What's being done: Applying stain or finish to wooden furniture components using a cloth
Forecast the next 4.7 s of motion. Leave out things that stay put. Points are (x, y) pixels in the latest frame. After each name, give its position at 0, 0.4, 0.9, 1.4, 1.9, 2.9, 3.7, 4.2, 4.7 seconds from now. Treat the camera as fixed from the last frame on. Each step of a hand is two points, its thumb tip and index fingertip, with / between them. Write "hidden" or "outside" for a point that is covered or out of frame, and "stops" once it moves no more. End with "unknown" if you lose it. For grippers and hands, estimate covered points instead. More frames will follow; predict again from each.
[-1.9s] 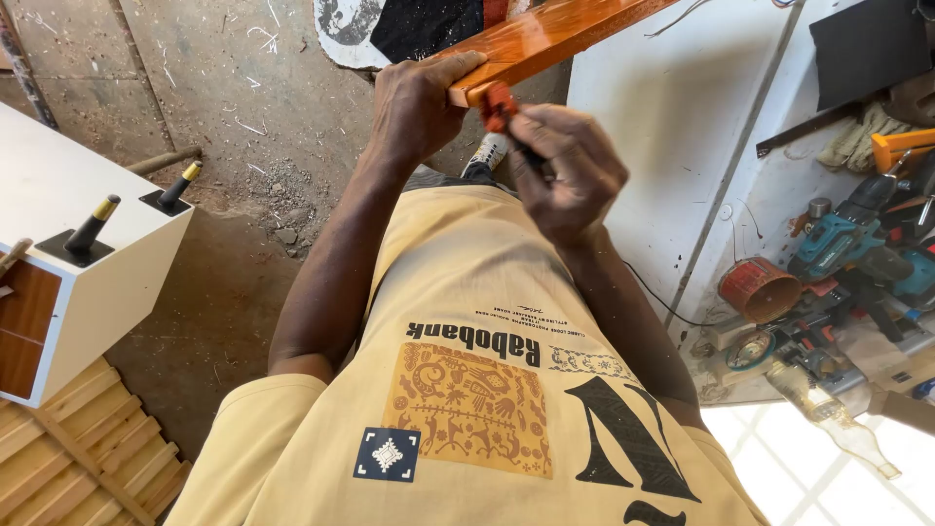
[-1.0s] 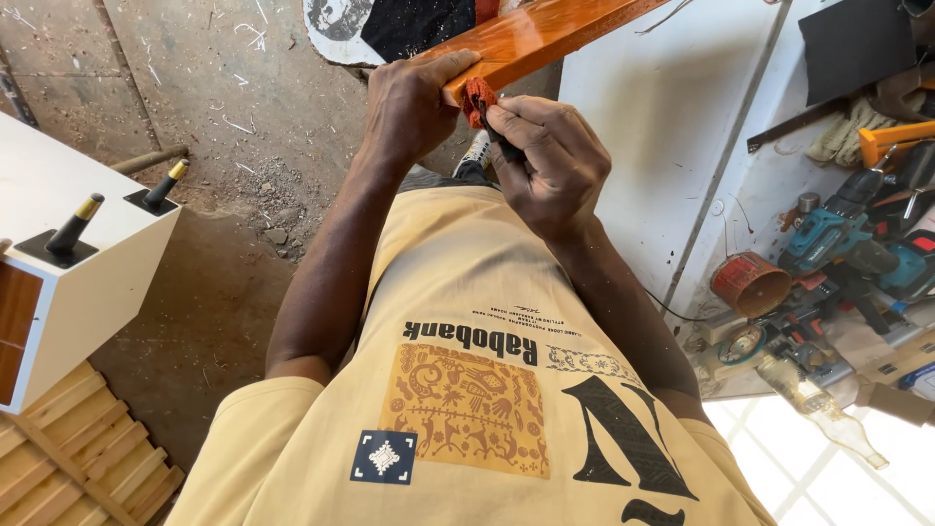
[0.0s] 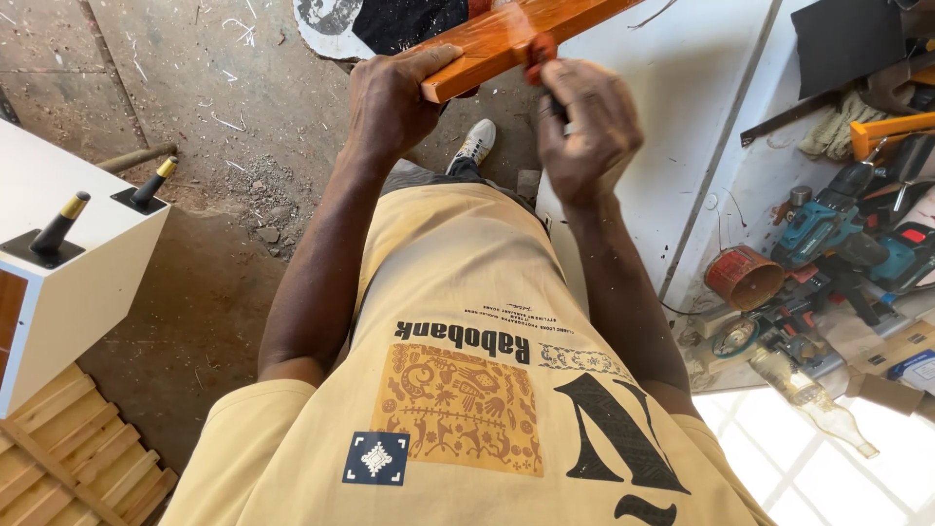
red stain-soaked cloth: (541, 60) (477, 92) (571, 42) (550, 60) (553, 62) (590, 42) (564, 41) (581, 74) (575, 72)
left hand: (455, 82)/(459, 49) (453, 78)/(461, 50) (439, 85)/(454, 49) (432, 81)/(450, 48) (430, 82)/(446, 49) (431, 81)/(445, 52) (420, 81)/(434, 50) (411, 85)/(434, 54) (414, 87)/(434, 56)
right hand: (550, 86)/(550, 68) (493, 115)/(487, 105) (580, 72)/(582, 52) (561, 90)/(560, 74) (561, 84)/(569, 71) (595, 67)/(606, 47) (574, 67)/(573, 42) (604, 56)/(605, 62) (596, 67)/(601, 66)

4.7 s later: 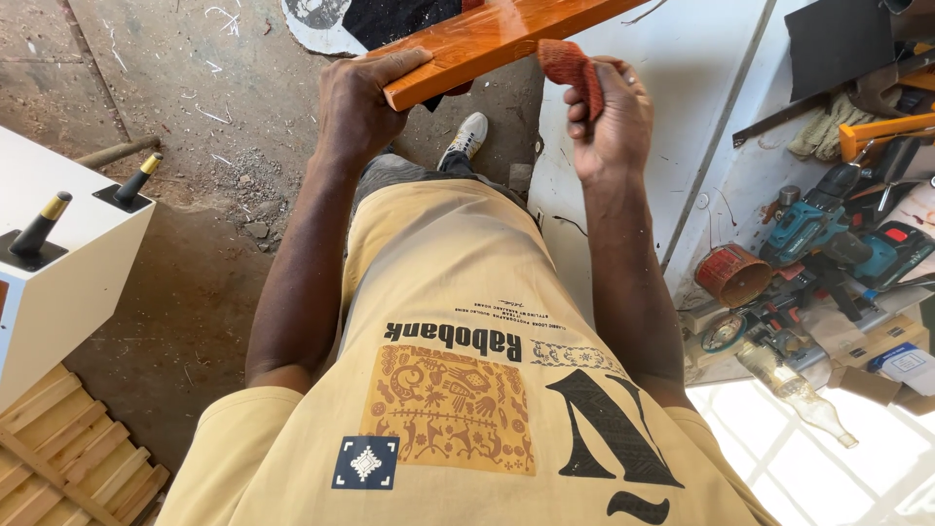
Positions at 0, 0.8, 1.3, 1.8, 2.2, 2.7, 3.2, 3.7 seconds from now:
glossy rectangular wooden panel: (500, 35) (492, 36) (490, 36) (480, 40) (469, 42) (466, 44) (459, 45) (456, 44)
red stain-soaked cloth: (571, 72) (617, 27) (636, 20) (688, 25) (652, 28) (627, 30) (650, 29) hidden
left hand: (408, 85)/(428, 54) (414, 82)/(425, 51) (409, 84)/(422, 53) (409, 76)/(415, 53) (404, 77)/(412, 54) (394, 78)/(405, 57) (393, 80)/(399, 58) (390, 79)/(396, 59)
right hand: (593, 67)/(598, 66) (624, 42)/(641, 25) (646, 20)/(661, 6) (691, 11)/outside (666, 29)/(665, 2) (638, 29)/(639, 8) (669, 24)/outside unknown

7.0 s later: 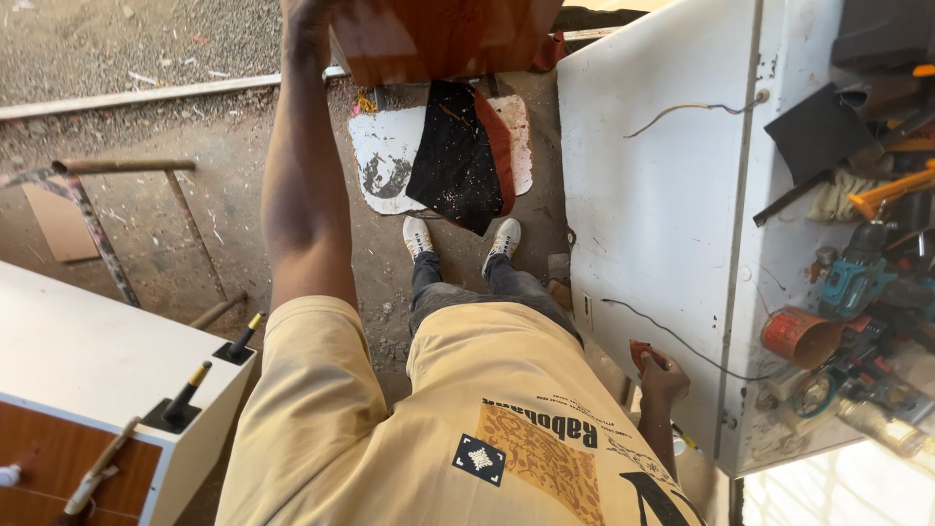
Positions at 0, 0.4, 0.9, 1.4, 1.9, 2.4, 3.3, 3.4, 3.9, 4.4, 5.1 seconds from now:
red stain-soaked cloth: (641, 355) (614, 366) (684, 375) (683, 500) outside outside outside outside outside outside outside
left hand: outside outside (498, 254)/(503, 242) (590, 321)/(597, 315) (558, 406)/(560, 397) outside outside outside outside outside outside
right hand: (642, 354)/(653, 352) (616, 359)/(619, 364) (689, 381)/(696, 379) (687, 509)/(689, 503) outside outside outside outside outside outside outside

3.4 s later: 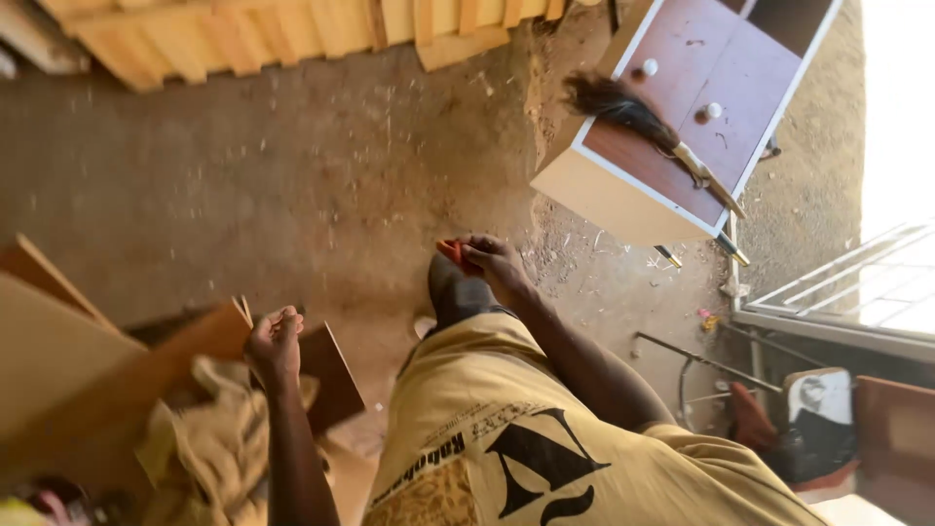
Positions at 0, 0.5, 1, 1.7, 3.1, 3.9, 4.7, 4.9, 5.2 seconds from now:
red stain-soaked cloth: (456, 254) (444, 68) (538, 301) (708, 487) outside outside (924, 308) (907, 316) outside
left hand: (293, 311)/(292, 311) (344, 163)/(341, 177) (412, 86)/(409, 87) (713, 263)/(705, 259) (908, 129)/(897, 146) outside outside outside outside
right hand: (459, 245)/(459, 240) (453, 61)/(454, 59) (548, 301)/(552, 302) (712, 493)/(724, 495) outside outside (923, 309)/(933, 312) (908, 320)/(917, 323) outside

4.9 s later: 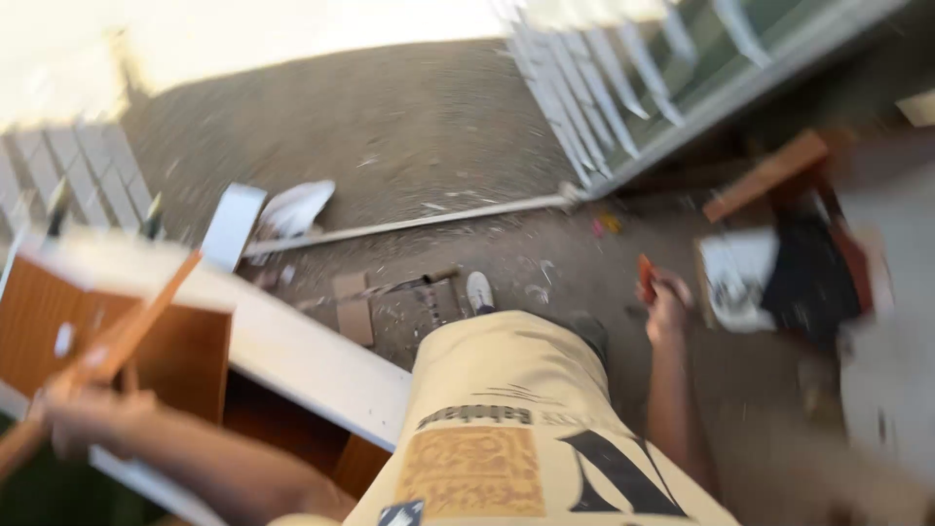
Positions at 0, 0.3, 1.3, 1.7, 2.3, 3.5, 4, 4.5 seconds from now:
red stain-soaked cloth: (646, 281) (683, 284) outside outside outside outside outside outside
wooden panel with an angled corner: (105, 358) (450, 259) outside outside outside outside outside outside
left hand: (74, 374)/(68, 379) (402, 297)/(389, 287) (900, 327)/(875, 318) outside/(926, 331) outside outside outside outside
right hand: (651, 278)/(656, 274) (687, 287)/(694, 286) outside outside outside outside outside outside

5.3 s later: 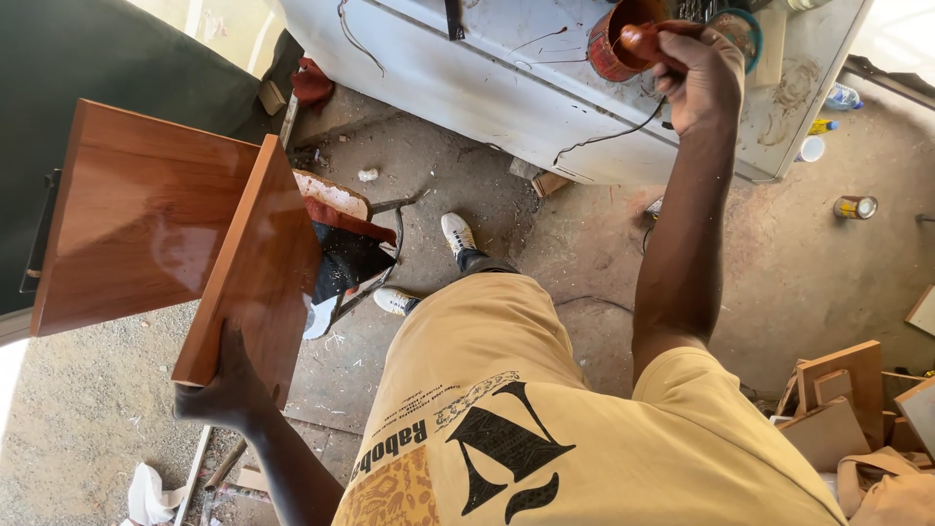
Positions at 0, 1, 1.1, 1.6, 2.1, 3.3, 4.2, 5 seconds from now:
red stain-soaked cloth: (652, 42) (668, 31) (673, 29) (657, 14) (318, 181) (178, 345) (204, 318) (218, 321)
wooden panel with an angled corner: (257, 275) (256, 274) (256, 277) (260, 264) (231, 295) (210, 319) (220, 323) (231, 325)
left hand: (229, 315)/(216, 351) (234, 321)/(217, 356) (235, 320)/(217, 355) (248, 310)/(226, 343) (241, 312)/(222, 319) (226, 332)/(205, 336) (243, 342)/(218, 350) (251, 358)/(229, 362)
right hand: (663, 37)/(671, 33) (686, 23)/(695, 17) (693, 24)/(703, 16) (667, 19)/(676, 10) (327, 185)/(335, 168) (185, 342)/(183, 335) (217, 319)/(214, 318) (231, 320)/(222, 324)

